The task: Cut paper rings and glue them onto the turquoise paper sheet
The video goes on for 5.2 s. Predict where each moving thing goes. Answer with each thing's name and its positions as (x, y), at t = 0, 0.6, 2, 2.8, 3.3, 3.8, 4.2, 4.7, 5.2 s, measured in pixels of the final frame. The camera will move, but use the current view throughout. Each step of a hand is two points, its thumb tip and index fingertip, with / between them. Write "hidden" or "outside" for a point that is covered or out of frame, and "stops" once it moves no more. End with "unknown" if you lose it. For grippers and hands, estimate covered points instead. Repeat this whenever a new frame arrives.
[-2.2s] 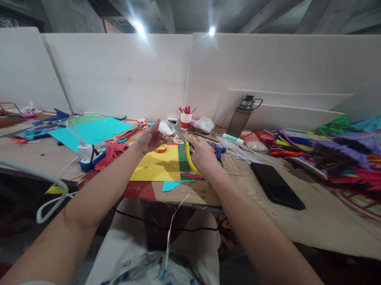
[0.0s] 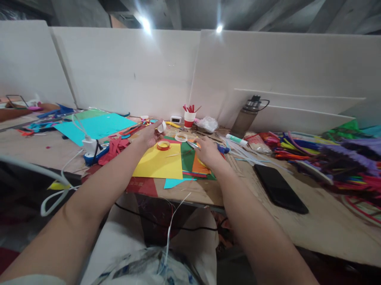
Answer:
yellow-handled scissors: (196, 146) (202, 155) stops
white paper cup bottom: (161, 127) (163, 126) (164, 127) (166, 130) (168, 131) (167, 130) (168, 132) (168, 132) (166, 138)
left hand: (162, 119)/(162, 124) (161, 125)/(163, 125) (162, 125)/(161, 127) (166, 128)/(162, 131) (166, 129)/(164, 131) (165, 127)/(162, 129) (165, 131)/(165, 129) (168, 136)/(167, 127) (165, 142)/(167, 135)
right hand: (195, 149)/(193, 143) (165, 198)/(161, 197) (169, 197)/(169, 186) (174, 230)/(170, 229) (195, 179)/(184, 176) (166, 241)/(165, 247) (197, 177)/(187, 177) (182, 209)/(179, 213) (202, 197)/(193, 192)

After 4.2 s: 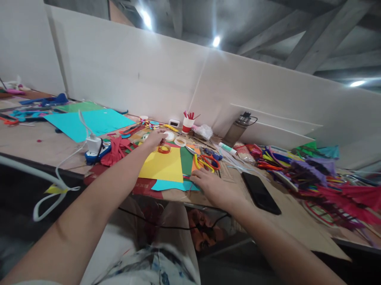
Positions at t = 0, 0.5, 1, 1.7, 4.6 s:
white paper cup bottom: (169, 136) (170, 136) (167, 141) (165, 146) (165, 146)
white paper cup bottom: (148, 138) (148, 138) (148, 138) (148, 138) (157, 139)
left hand: (168, 135)/(168, 133) (170, 140)/(170, 132) (167, 145)/(169, 138) (139, 111)/(138, 113) (159, 142)/(154, 138)
right hand: (198, 181)/(188, 180) (188, 210)/(185, 213) (203, 200)/(194, 195) (201, 206)/(200, 203) (175, 168)/(172, 169)

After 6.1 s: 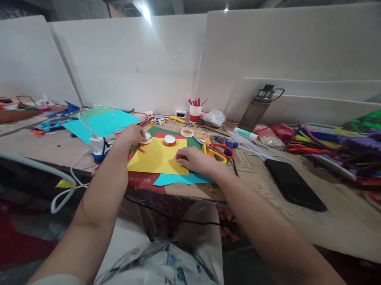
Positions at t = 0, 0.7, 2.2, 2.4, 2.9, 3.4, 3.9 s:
left hand: (146, 141)/(144, 140) (149, 139)/(146, 136) (173, 144)/(172, 139) (172, 144)/(172, 140) (168, 146)/(172, 138) stops
right hand: (179, 160)/(177, 163) (180, 160)/(177, 163) (175, 153)/(175, 146) (170, 170)/(164, 163) (173, 152)/(174, 145) (170, 153)/(167, 152) (171, 156)/(171, 149)

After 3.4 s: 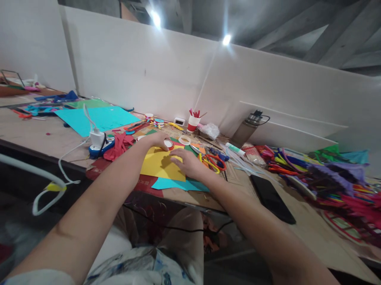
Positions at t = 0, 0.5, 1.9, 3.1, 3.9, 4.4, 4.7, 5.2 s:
yellow-handled scissors: (205, 159) (205, 159) (205, 159) (205, 159) (199, 156) (202, 141) (210, 138) (210, 135)
white paper ring: (185, 140) (185, 140) (182, 138) (177, 125) (178, 121) (177, 122) (184, 132) (191, 137)
left hand: (167, 150)/(170, 145) (167, 150)/(169, 144) (174, 136)/(170, 137) (177, 120)/(176, 125) (170, 112)/(171, 119) (170, 111)/(172, 120) (180, 119)/(180, 129) (188, 126)/(183, 136)
right hand: (170, 158)/(167, 156) (169, 161)/(169, 154) (184, 142)/(184, 140) (176, 136)/(173, 137) (203, 156)/(202, 153) (202, 143)/(203, 136) (198, 134)/(201, 130) (200, 135)/(203, 128)

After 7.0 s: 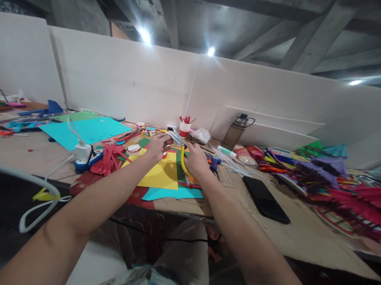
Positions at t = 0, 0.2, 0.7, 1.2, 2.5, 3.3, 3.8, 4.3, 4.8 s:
left hand: (172, 136)/(170, 135) (172, 136)/(170, 136) (172, 135)/(170, 136) (176, 138)/(174, 138) (176, 139)/(174, 140) (173, 136)/(171, 137) (174, 137)/(172, 137) (172, 137)/(170, 137) (176, 140)/(174, 142)

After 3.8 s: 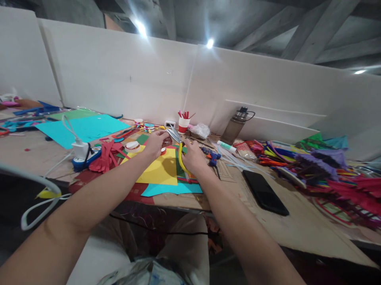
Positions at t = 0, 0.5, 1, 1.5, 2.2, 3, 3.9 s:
yellow-handled scissors: (180, 147) (179, 148) (183, 146) (183, 148) (184, 145) (190, 145) (208, 142)
white paper ring: (168, 138) (167, 137) (172, 138) (174, 140) (161, 130) (148, 121) (190, 154)
left hand: (172, 133)/(170, 133) (170, 133)/(168, 133) (175, 136)/(172, 138) (175, 136)/(174, 139) (162, 127)/(161, 127) (147, 118)/(145, 118) (189, 167)/(191, 169)
right hand: (181, 151)/(182, 143) (180, 151)/(181, 144) (179, 146)/(182, 140) (180, 147)/(180, 141) (185, 147)/(185, 140) (188, 147)/(190, 145) (200, 134)/(200, 134)

